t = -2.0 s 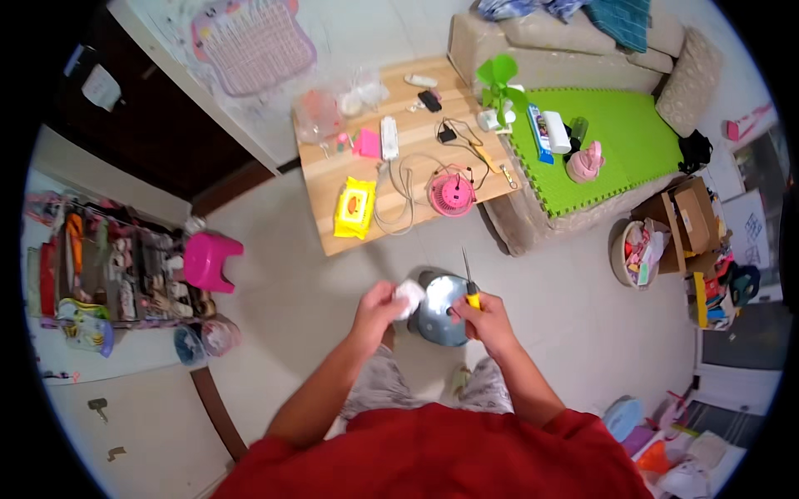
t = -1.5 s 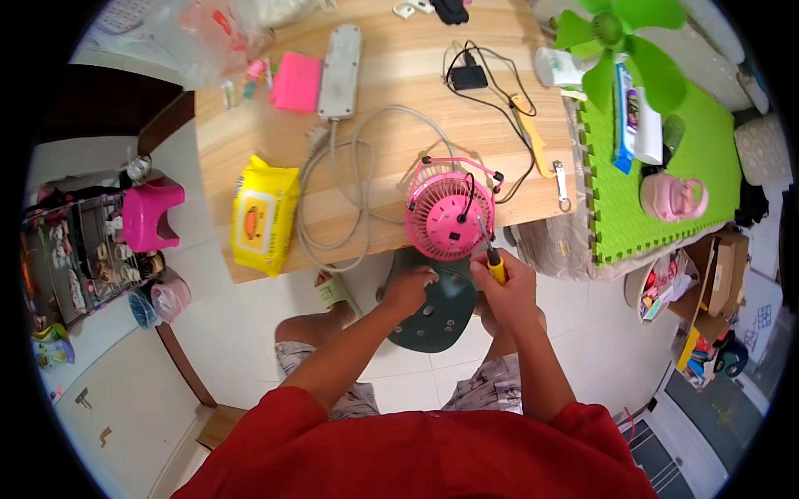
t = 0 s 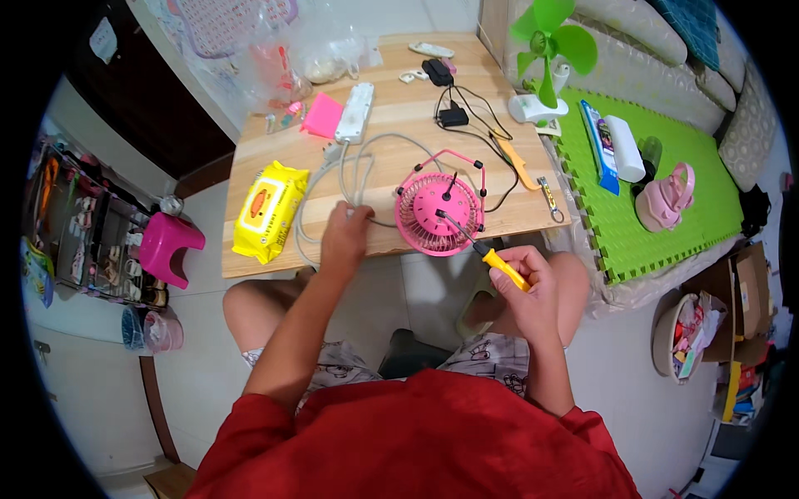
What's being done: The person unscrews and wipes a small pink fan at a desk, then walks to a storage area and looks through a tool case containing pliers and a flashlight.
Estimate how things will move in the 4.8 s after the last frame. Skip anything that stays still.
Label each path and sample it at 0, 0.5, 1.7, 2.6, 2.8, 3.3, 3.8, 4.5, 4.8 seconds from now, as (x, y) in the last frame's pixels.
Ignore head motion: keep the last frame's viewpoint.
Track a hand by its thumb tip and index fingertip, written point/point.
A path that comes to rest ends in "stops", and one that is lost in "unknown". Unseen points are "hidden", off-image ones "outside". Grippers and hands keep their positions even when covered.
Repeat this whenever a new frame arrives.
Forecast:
small pink desk fan: (438, 212) (438, 212) (449, 208) (448, 193) (448, 202) (493, 189) (435, 203) (427, 202) (428, 201)
yellow-handled screwdriver: (484, 252) (474, 222) (484, 207) (493, 171) (489, 178) (524, 165) (473, 158) (461, 170) (480, 167)
crumpled white wipe: hidden hidden (395, 214) (383, 181) (381, 192) (358, 197) (351, 161) (354, 197) (357, 194)
white power strip with grey cord: (355, 112) (367, 83) (368, 85) (368, 85) (368, 85) (368, 85) (360, 84) (368, 89) (368, 89)
left hand: (369, 217)/(370, 210) (359, 168)/(359, 160) (415, 217)/(395, 167) (413, 180)/(400, 164) (414, 193)/(395, 177) (376, 194)/(370, 176) (367, 155)/(362, 154) (394, 213)/(372, 170) (397, 203)/(377, 169)
right hand: (495, 270)/(502, 256) (485, 244)/(482, 233) (459, 225)/(474, 188) (483, 167)/(479, 181) (461, 196)/(473, 183) (499, 172)/(499, 170) (444, 169)/(458, 177) (425, 193)/(444, 173) (458, 190)/(472, 167)

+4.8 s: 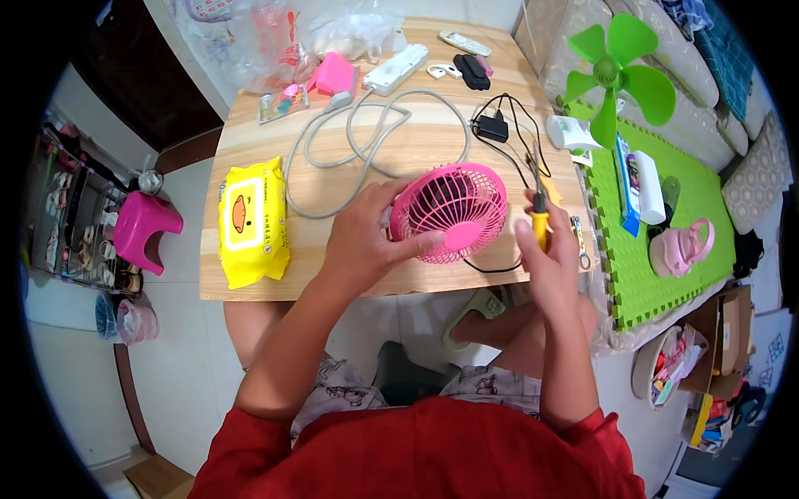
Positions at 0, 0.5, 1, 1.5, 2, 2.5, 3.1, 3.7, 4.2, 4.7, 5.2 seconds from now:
small pink desk fan: (449, 213) (447, 216) (446, 213) (443, 215) (436, 214) (433, 214) (435, 215) (402, 197) (397, 196) (404, 200) (404, 200)
yellow-handled screwdriver: (539, 205) (514, 214) (501, 216) (497, 216) (488, 221) (486, 222) (480, 217) (447, 198) (443, 198) (454, 199) (452, 190)
left hand: (440, 239)/(414, 186) (442, 233)/(421, 170) (450, 225)/(435, 158) (446, 231)/(429, 168) (443, 229)/(421, 168) (443, 225)/(420, 168) (436, 229)/(420, 168) (405, 211)/(382, 153) (406, 209)/(373, 156) (413, 210)/(382, 156) (413, 211)/(384, 154)
right hand: (512, 229)/(527, 201) (528, 238)/(543, 225) (520, 240)/(538, 235) (516, 239)/(527, 240) (507, 243)/(521, 242) (508, 240)/(518, 244) (498, 244)/(506, 227) (472, 201)/(467, 231) (459, 208)/(462, 210) (468, 211)/(471, 214) (479, 213)/(471, 186)

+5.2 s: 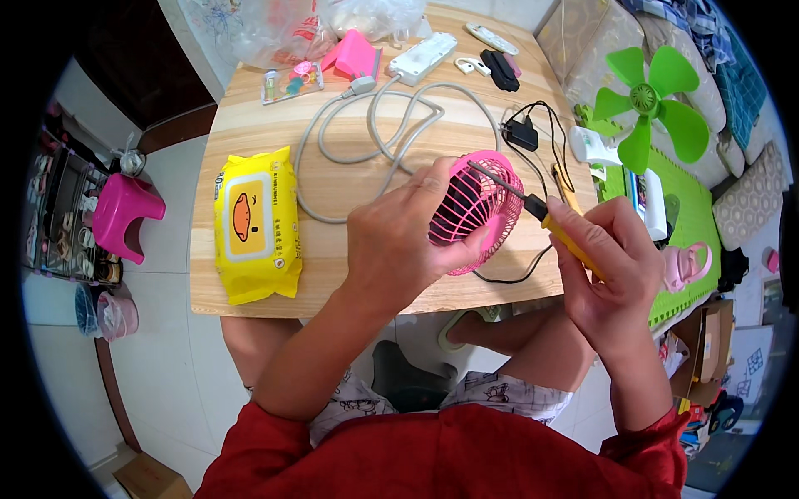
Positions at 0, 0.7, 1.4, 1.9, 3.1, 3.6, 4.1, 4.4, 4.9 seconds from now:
yellow-handled screwdriver: (539, 210) (543, 219) (537, 223) (559, 222) (540, 220) stops
right hand: (564, 237)/(565, 209) (578, 211)/(565, 241) (546, 247)/(560, 241) (578, 234)/(586, 242) (561, 236)/(567, 242) (566, 236)/(564, 249) (555, 244)/(563, 239) (560, 237)/(560, 245) (556, 249)/(568, 229)

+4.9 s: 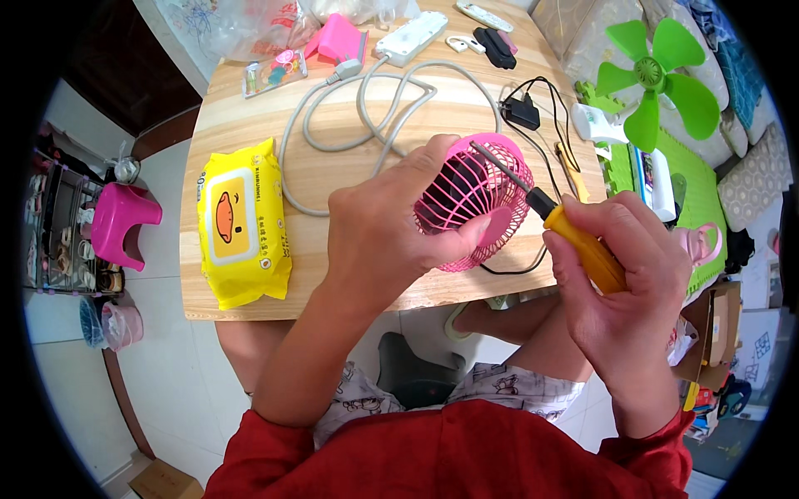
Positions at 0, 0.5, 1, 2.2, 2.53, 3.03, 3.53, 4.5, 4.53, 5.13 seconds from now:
small pink desk fan: (473, 200) (479, 199) (483, 210) (468, 213) (467, 211) (476, 226) (465, 242) (485, 204) (483, 201) (470, 179)
yellow-handled screwdriver: (546, 208) (575, 218) (568, 261) (549, 276) (553, 276) (554, 263) (544, 265) (554, 259) (553, 257) (547, 251)
left hand: (472, 215)/(455, 139) (471, 222)/(461, 143) (442, 247)/(454, 175) (421, 236)/(449, 205) (422, 235)/(449, 202) (436, 258)/(451, 222) (417, 265)/(441, 249) (431, 166)/(407, 129) (426, 161)/(405, 129) (416, 173)/(394, 131)
right hand: (568, 235)/(582, 212) (584, 243)/(596, 219) (575, 283)/(583, 258) (560, 294)/(569, 264) (564, 294)/(573, 263) (569, 278)/(567, 266) (558, 277)/(555, 268) (573, 270)/(556, 259) (574, 269)/(556, 258) (562, 267)/(547, 254)

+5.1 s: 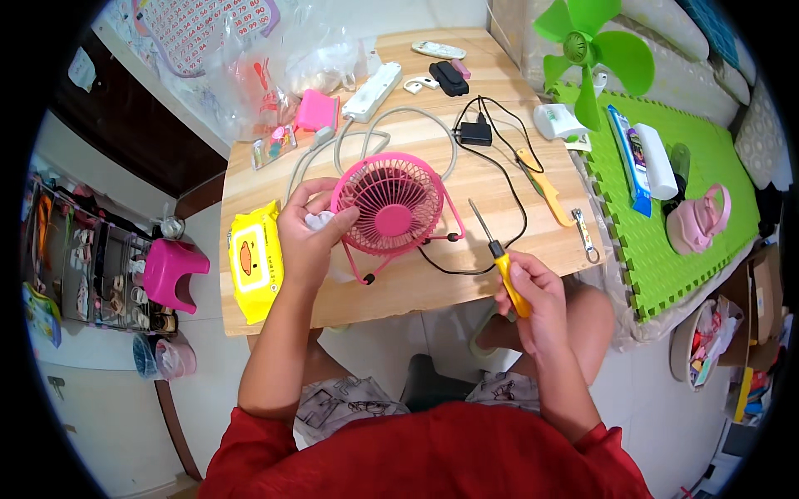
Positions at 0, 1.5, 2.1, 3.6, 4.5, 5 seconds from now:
small pink desk fan: (388, 206) (403, 220) (406, 231) (412, 242) (412, 242) hidden
yellow-handled screwdriver: (498, 253) (457, 254) (452, 257) (502, 209) (442, 55) hidden
crumpled white wipe: (318, 221) (335, 229) hidden (470, 262) (363, 182) hidden
left hand: (356, 210)/(340, 182) (367, 214)/(355, 191) (379, 265)/(352, 219) (454, 272)/(469, 239) (370, 199)/(372, 167) unknown
right hand: (514, 265)/(502, 256) (450, 271)/(460, 234) (443, 270)/(449, 242) (507, 240)/(514, 219) (393, 214)/(368, 146) unknown

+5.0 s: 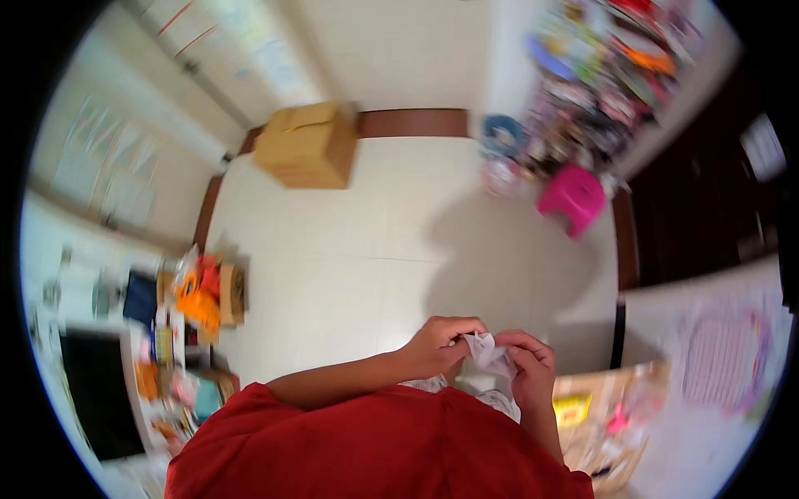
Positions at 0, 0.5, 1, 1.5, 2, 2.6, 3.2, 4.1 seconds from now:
crumpled white wipe: (488, 354) (221, 184) (124, 213) (114, 201) (102, 206) (100, 206) (102, 219) (99, 235)
beige door with learning posters: (119, 168) (119, 168) (119, 168) (119, 168) (114, 182) (112, 181) (99, 182) (99, 182)
left hand: (467, 347)/(482, 344) (221, 185)/(219, 177) (125, 214)/(124, 217) (114, 203)/(112, 204) (102, 208)/(100, 210) (99, 208)/(98, 210) (103, 218)/(101, 220) (100, 234)/(98, 237)
right hand: (509, 348)/(501, 338) (223, 178)/(222, 172) (123, 208)/(124, 211) (126, 195)/(126, 196) (115, 224)/(114, 222) (112, 222)/(111, 221) (101, 216)/(100, 220) (97, 234)/(97, 238)

